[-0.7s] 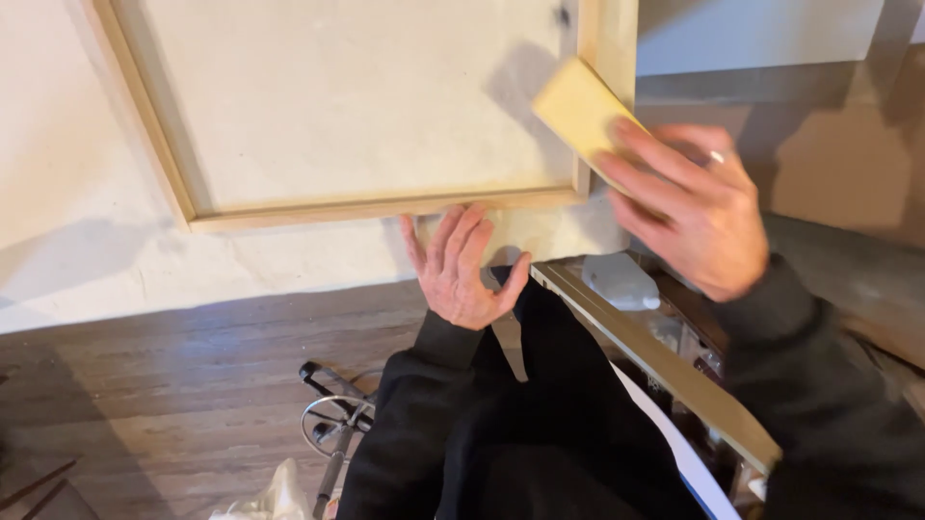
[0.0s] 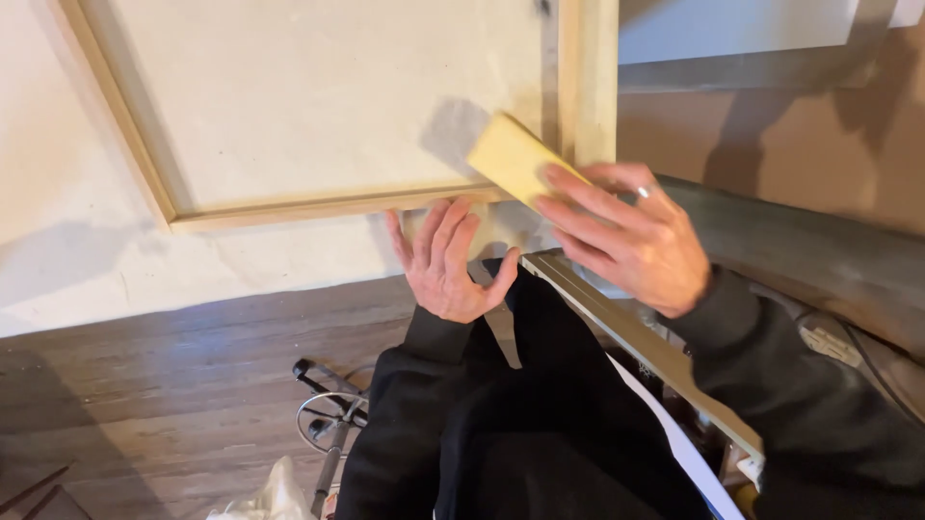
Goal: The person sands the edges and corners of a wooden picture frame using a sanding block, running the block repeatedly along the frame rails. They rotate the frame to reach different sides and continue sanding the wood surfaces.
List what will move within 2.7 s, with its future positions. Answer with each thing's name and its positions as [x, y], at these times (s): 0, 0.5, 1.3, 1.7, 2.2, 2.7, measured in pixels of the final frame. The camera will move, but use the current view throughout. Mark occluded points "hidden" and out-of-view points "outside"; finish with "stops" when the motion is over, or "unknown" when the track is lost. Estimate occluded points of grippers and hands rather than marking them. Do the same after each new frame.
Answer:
yellow sanding block: [530, 172] [535, 127] [555, 127] [535, 178] [525, 158] [550, 129]

